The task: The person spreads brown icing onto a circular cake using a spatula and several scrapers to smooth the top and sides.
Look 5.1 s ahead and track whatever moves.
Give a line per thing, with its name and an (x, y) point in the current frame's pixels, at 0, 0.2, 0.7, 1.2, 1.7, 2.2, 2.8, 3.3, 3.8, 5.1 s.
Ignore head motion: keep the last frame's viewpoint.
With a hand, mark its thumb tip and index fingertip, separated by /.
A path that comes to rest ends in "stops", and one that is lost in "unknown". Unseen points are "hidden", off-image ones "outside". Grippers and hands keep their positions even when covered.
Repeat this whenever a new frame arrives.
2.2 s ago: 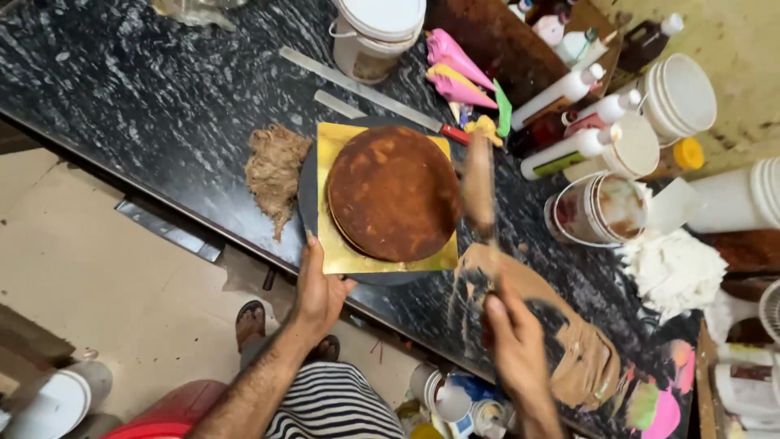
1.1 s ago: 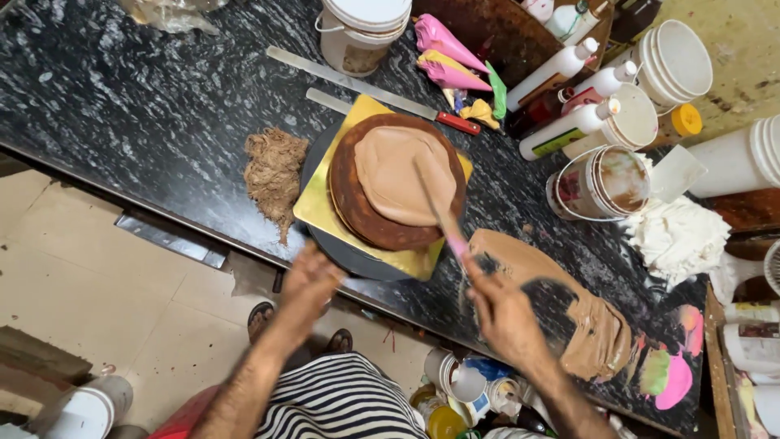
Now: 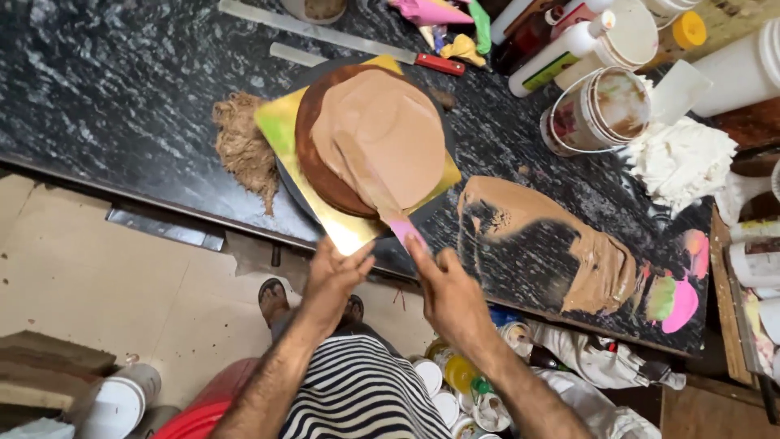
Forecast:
dark round cake turntable: (363, 154) (356, 153) (353, 152) (353, 153) (358, 151) (365, 153) (366, 156) (364, 163) (365, 148) (344, 153)
icing spatula with blue handle: (397, 222) (451, 199) (456, 205) (455, 206) (445, 209) (432, 217) (408, 218) (415, 202) (423, 198) (556, 283)
left hand: (355, 273)/(337, 224) (328, 249)/(301, 213) (329, 255)/(317, 216) (316, 246)/(292, 207) (322, 259)/(310, 214) (332, 249)/(320, 206) (356, 280)/(337, 235) (315, 254)/(317, 238) (300, 187)/(298, 190) (330, 222)/(330, 202)
right hand: (421, 275)/(410, 239) (472, 250)/(460, 212) (474, 258)/(467, 220) (473, 260)/(468, 226) (469, 274)/(461, 238) (455, 279)/(449, 243) (444, 278)/(427, 235) (453, 263)/(431, 220) (444, 267)/(439, 228) (553, 306)/(567, 292)

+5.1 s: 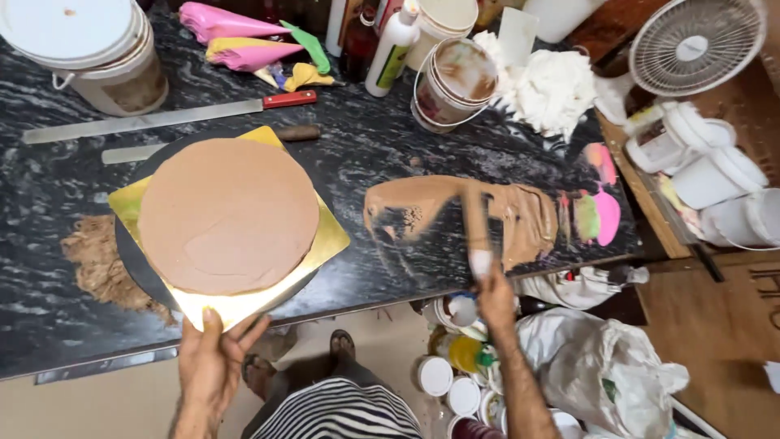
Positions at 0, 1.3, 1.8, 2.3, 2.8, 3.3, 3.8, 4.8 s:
round cake on square gold board: (228, 218) (198, 220) (203, 213) (206, 212) (207, 216) (217, 216) (200, 216) (246, 209)
icing spatula with blue handle: (479, 250) (556, 266) (482, 261) (512, 237) (433, 271) (487, 254) (511, 256) (461, 251)
left hand: (212, 308)/(212, 283) (146, 308)/(162, 291) (166, 298)/(169, 284) (167, 289)/(171, 266) (166, 289)/(164, 273) (174, 298)/(174, 284) (170, 296)/(166, 272) (193, 295)/(192, 279)
right hand: (485, 273)/(493, 253) (574, 300)/(571, 276) (495, 302)/(482, 266) (511, 272)/(505, 250) (466, 303)/(460, 282) (479, 291)/(472, 273) (517, 288)/(519, 266) (452, 292)/(470, 276)

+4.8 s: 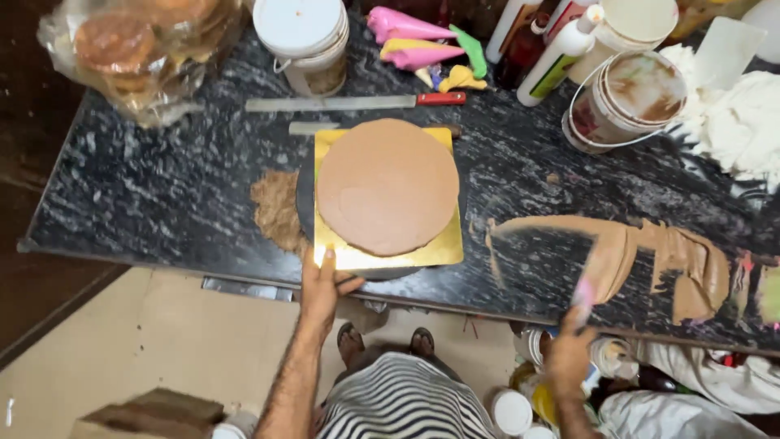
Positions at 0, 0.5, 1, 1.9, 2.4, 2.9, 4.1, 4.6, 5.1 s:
round cake on square gold board: (388, 189) (360, 189) (362, 178) (343, 177) (366, 184) (367, 179) (330, 214) (403, 181) (358, 177)
dark round cake turntable: (381, 200) (381, 200) (381, 200) (381, 200) (381, 200) (338, 210) (339, 215) (379, 207) (384, 190)
icing spatula with blue handle: (587, 290) (524, 317) (470, 283) (597, 305) (584, 364) (520, 169) hidden hidden (637, 331)
left hand: (330, 250)/(331, 237) (313, 250)/(316, 238) (321, 246)/(322, 234) (300, 256)/(302, 244) (306, 234)/(310, 229) (374, 262)/(341, 253) (315, 247)/(311, 231) (330, 241)/(340, 237) (301, 250)/(323, 252)
right hand: (564, 331)/(591, 320) (527, 355)/(519, 343) (489, 334)/(498, 304) (609, 362)/(610, 335) (605, 398)/(597, 372) (590, 148)/(568, 207) unknown

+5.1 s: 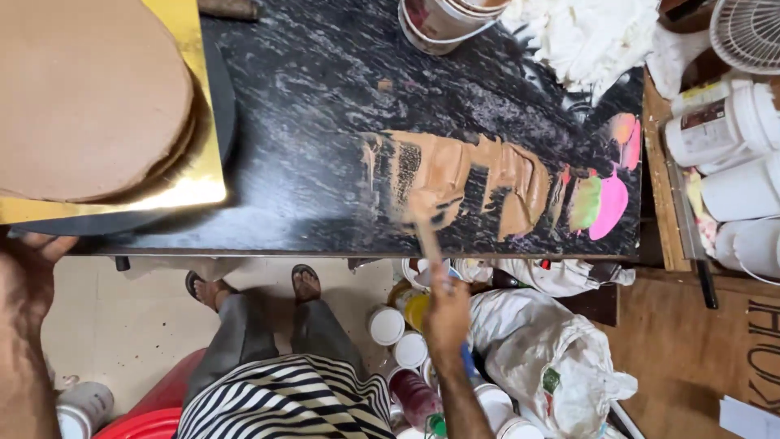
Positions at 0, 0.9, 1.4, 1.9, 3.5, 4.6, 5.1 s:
round cake on square gold board: (83, 100) (61, 114) (140, 118) (97, 109) (158, 100) (115, 112) (99, 120)
dark round cake turntable: (107, 124) (107, 124) (137, 154) (156, 123) (150, 138) (135, 137) (122, 154)
icing spatula with blue handle: (435, 262) (454, 236) (425, 245) hidden (461, 196) (459, 241) (439, 201)
left hand: outside/(41, 218) outside/(22, 220) (5, 213)/(58, 207) (152, 234)/(145, 220) (99, 226)/(100, 210) (50, 220)/(61, 198) (35, 234)/(35, 215)
right hand: (439, 291)/(438, 265) (467, 262)/(455, 238) (436, 287)/(427, 261) unknown

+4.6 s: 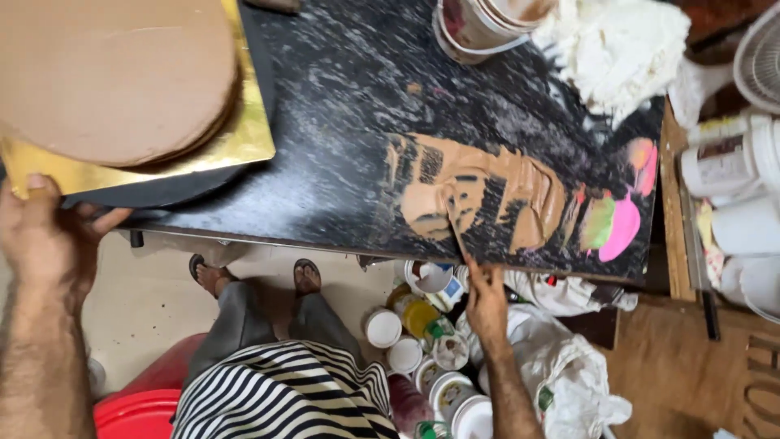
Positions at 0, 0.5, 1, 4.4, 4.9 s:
round cake on square gold board: (118, 71) (98, 77) (36, 130) (120, 103) (91, 107)
dark round cake turntable: (136, 100) (119, 117) (128, 124) (154, 125) (153, 123)
icing spatula with blue handle: (462, 248) (447, 205) (72, 84) (129, 70) outside
left hand: (37, 177)/(51, 155) (19, 190)/(22, 170) (38, 191)/(58, 168) (141, 212)/(141, 192) (136, 220)/(137, 201)
right hand: (471, 279)/(467, 256) (481, 254)/(470, 215) (77, 63)/(40, 58) (174, 51)/(123, 43) outside

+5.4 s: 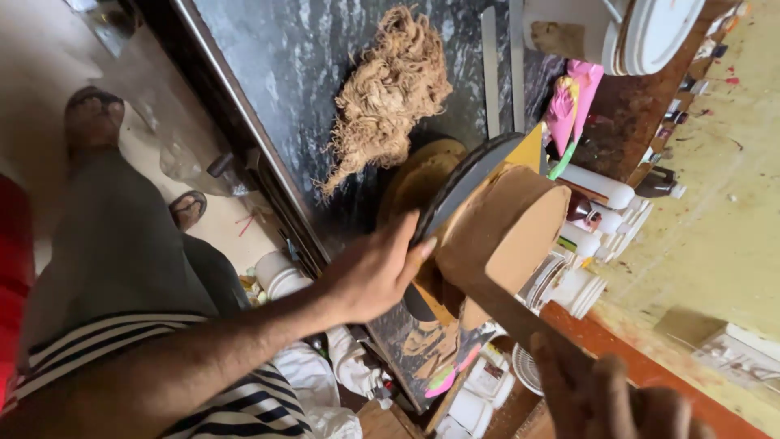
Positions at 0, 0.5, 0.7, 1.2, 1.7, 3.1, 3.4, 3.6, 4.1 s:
round cake on square gold board: (502, 244) (491, 278) (457, 206) (411, 202) (429, 197) (471, 199) (455, 190) (501, 253) (487, 271)
dark round cake turntable: (457, 210) (457, 271) (460, 252) (460, 252) (460, 252) (460, 252) (460, 252) (471, 249) (450, 223)
icing spatula with blue handle: (518, 320) (508, 432) (405, 395) (353, 372) (418, 385) (409, 421) (375, 418) (457, 420) (533, 290)
left hand: (420, 251)/(415, 232) (418, 225)/(418, 203) (386, 176)/(379, 174) (355, 214)/(361, 198) (351, 211)/(343, 204) (381, 220)/(390, 210) (368, 193)/(369, 182) (422, 229)/(411, 206) (423, 248)/(414, 228)
right hand: (598, 376)/(552, 341) outside outside/(397, 414) (338, 401)/(356, 391) (397, 407)/(418, 398) outside/(402, 436) outside/(373, 419) outside (599, 383)/(583, 343)

